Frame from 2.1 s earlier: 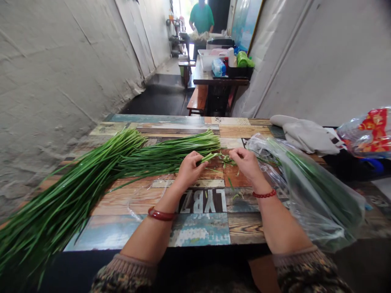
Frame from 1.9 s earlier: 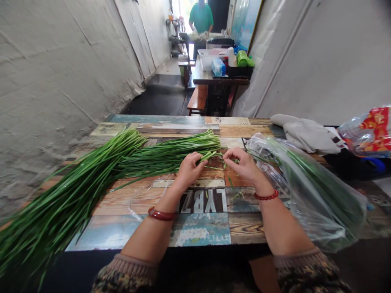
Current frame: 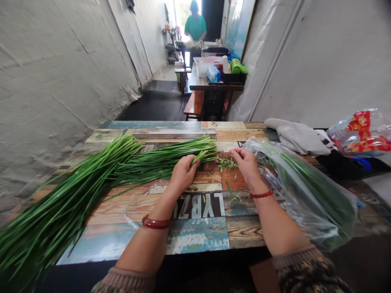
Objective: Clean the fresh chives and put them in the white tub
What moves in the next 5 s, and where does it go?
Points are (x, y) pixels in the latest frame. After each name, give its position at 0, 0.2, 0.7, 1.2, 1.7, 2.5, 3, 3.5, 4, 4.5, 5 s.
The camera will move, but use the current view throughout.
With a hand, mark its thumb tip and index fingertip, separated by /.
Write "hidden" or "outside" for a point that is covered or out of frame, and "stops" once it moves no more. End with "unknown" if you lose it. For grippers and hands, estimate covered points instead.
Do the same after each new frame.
left hand: (198, 161)/(197, 169) (193, 157)/(195, 162) (195, 159)/(196, 165) (199, 161)/(201, 165) (202, 165)/(198, 171) (205, 168)/(202, 173) (204, 167)/(201, 173) (204, 167)/(202, 173) (203, 167)/(201, 173) (201, 164)/(199, 170) (196, 159)/(195, 166)
right hand: (230, 152)/(227, 154) (221, 159)/(216, 158) (216, 165)/(215, 165) (215, 163)/(213, 165) (224, 157)/(220, 159) (219, 156)/(216, 157) (221, 156)/(220, 157) (222, 156)/(220, 160) (224, 155)/(220, 158) (223, 157)/(227, 164) (219, 162)/(214, 160)

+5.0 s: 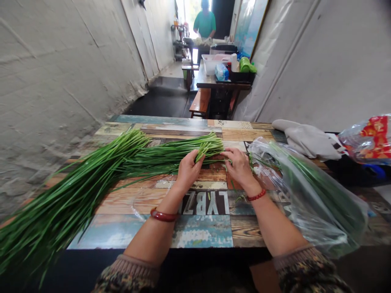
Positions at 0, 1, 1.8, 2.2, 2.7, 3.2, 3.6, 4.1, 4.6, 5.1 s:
left hand: (203, 155)/(201, 163) (210, 163)/(210, 165) (209, 166)/(209, 167) (208, 165)/(208, 167) (209, 168)/(209, 169) (206, 164)/(208, 165) (209, 163)/(209, 164) (198, 156)/(198, 160) (200, 157)/(200, 161) (206, 160)/(208, 162)
right hand: (226, 161)/(221, 158) (221, 161)/(218, 158) (224, 163)/(220, 154) (231, 159)/(226, 160) (219, 163)/(218, 165) (230, 154)/(228, 159) (227, 160)/(232, 166) (222, 164)/(220, 161) (223, 160)/(220, 156) (221, 160)/(219, 162)

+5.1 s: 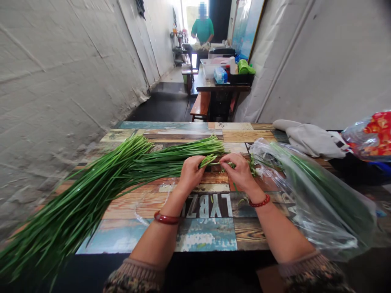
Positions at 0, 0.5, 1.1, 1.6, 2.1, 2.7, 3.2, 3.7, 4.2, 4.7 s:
left hand: (207, 163)/(209, 164) (209, 166)/(209, 169) (210, 164)/(208, 168) (210, 167)/(209, 170) (213, 167)/(209, 173) (212, 166)/(209, 171) (211, 165)/(208, 170) (209, 166)/(211, 165) (205, 168)/(209, 169) (202, 158)/(205, 160)
right hand: (222, 163)/(220, 165) (220, 164)/(219, 165) (234, 154)/(231, 162) (221, 166)/(220, 168) (223, 162)/(221, 165) (232, 157)/(227, 159) (223, 162)/(222, 164) (233, 155)/(230, 163) (226, 152)/(222, 150) (226, 157)/(224, 158)

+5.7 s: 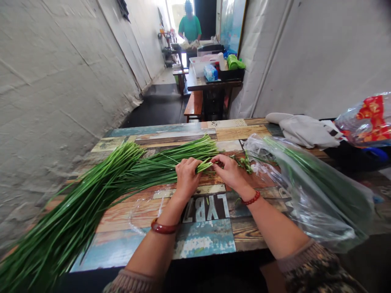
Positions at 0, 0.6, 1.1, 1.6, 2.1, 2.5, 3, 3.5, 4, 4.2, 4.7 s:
right hand: (214, 164)/(211, 164) (225, 151)/(222, 157) (216, 167)/(214, 167) (212, 167)/(211, 167) (213, 166)/(212, 166) (214, 160)/(212, 163) (211, 166)/(212, 167) (218, 157)/(217, 161) (211, 166)/(211, 167) (211, 167)/(211, 169) (217, 161)/(215, 162)

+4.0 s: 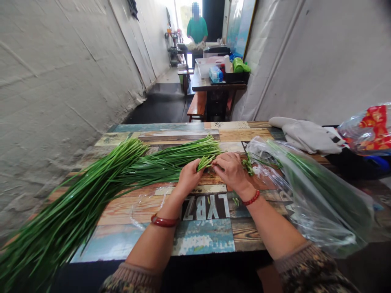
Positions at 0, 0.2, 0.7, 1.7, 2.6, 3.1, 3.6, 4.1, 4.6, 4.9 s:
left hand: (205, 166)/(203, 171) (205, 166)/(204, 171) (204, 166)/(202, 171) (207, 167)/(205, 173) (207, 166)/(203, 172) (205, 173)/(209, 172) (199, 160)/(198, 166) (199, 160)/(198, 166) (202, 163)/(204, 165) (203, 165)/(202, 172)
right hand: (214, 166)/(213, 167) (213, 166)/(213, 168) (219, 160)/(217, 162) (216, 165)/(214, 167) (231, 153)/(231, 158) (218, 163)/(216, 165) (222, 158)/(220, 155) (221, 158)/(219, 155) (219, 162)/(216, 164) (218, 163)/(215, 164)

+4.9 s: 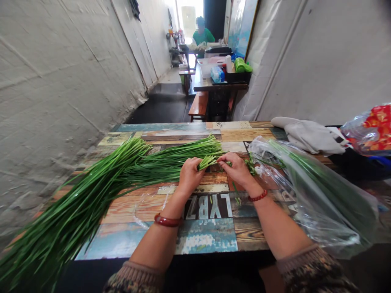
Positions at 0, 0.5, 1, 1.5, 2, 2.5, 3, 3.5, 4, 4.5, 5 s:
right hand: (220, 163)/(218, 164) (223, 156)/(221, 158) (234, 152)/(235, 160) (218, 163)/(217, 168) (236, 150)/(234, 158) (221, 162)/(221, 165) (231, 154)/(230, 157) (225, 158)/(224, 157) (224, 157)/(223, 160) (223, 162)/(220, 157) (223, 158)/(223, 157)

